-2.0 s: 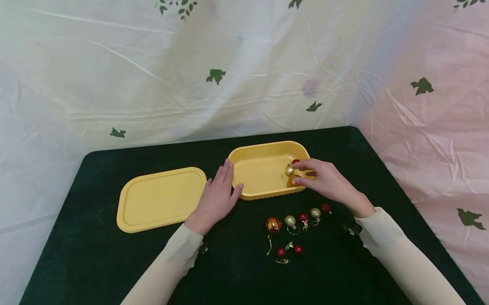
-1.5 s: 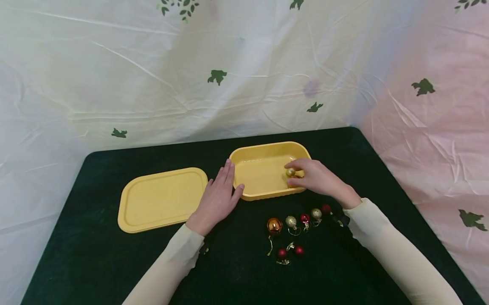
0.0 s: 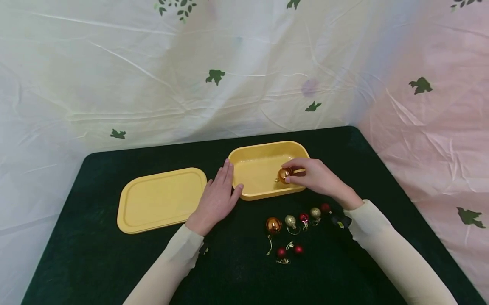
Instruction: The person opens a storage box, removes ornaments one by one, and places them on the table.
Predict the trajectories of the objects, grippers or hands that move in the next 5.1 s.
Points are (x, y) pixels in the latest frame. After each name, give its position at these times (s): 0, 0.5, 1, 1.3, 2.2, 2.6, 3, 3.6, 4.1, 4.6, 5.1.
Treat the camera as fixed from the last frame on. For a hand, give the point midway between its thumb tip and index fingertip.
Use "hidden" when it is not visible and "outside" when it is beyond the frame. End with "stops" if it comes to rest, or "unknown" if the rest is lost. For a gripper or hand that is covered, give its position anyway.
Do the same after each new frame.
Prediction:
large shiny copper ball ornament: (284, 175) (293, 178) (306, 186) (315, 195) (323, 217) (319, 228) (316, 234) (315, 237) (314, 242) stops
right hand: (285, 175) (295, 177) (309, 186) (319, 194) (326, 216) (320, 226) (317, 232) (317, 233) (325, 220) (329, 192) (309, 177)

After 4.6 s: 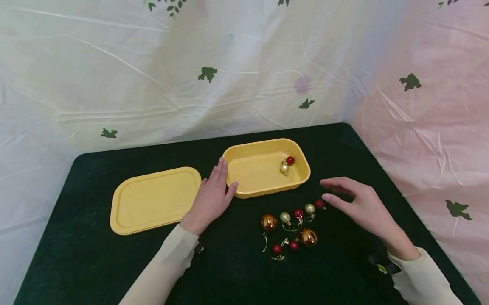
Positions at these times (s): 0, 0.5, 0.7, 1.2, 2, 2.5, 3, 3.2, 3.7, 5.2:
small pale gold ball ornament: (284, 169) (284, 169) (284, 169) (284, 169) (279, 172) (276, 174) (275, 173) (276, 175) (275, 170) (304, 177)
right hand: (323, 189) (303, 174) (295, 170) (283, 164) (274, 165) (271, 170) (272, 172) (272, 172) (273, 168) (303, 176)

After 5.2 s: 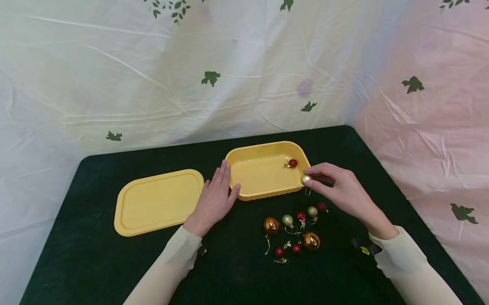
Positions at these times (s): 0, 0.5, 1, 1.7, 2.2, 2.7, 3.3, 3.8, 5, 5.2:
small pale gold ball ornament: (306, 180) (319, 192) (323, 206) (326, 221) (326, 226) (324, 231) stops
right hand: (305, 179) (320, 190) (323, 204) (325, 218) (324, 225) (323, 227) (323, 227) (333, 210) (286, 160) (283, 160)

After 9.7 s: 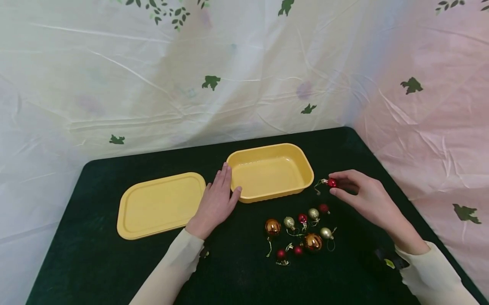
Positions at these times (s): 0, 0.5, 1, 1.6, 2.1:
small red ball ornament: (332, 183) (338, 197) (342, 214) (340, 223) hidden
right hand: (330, 183) (337, 197) (340, 213) (339, 224) unknown

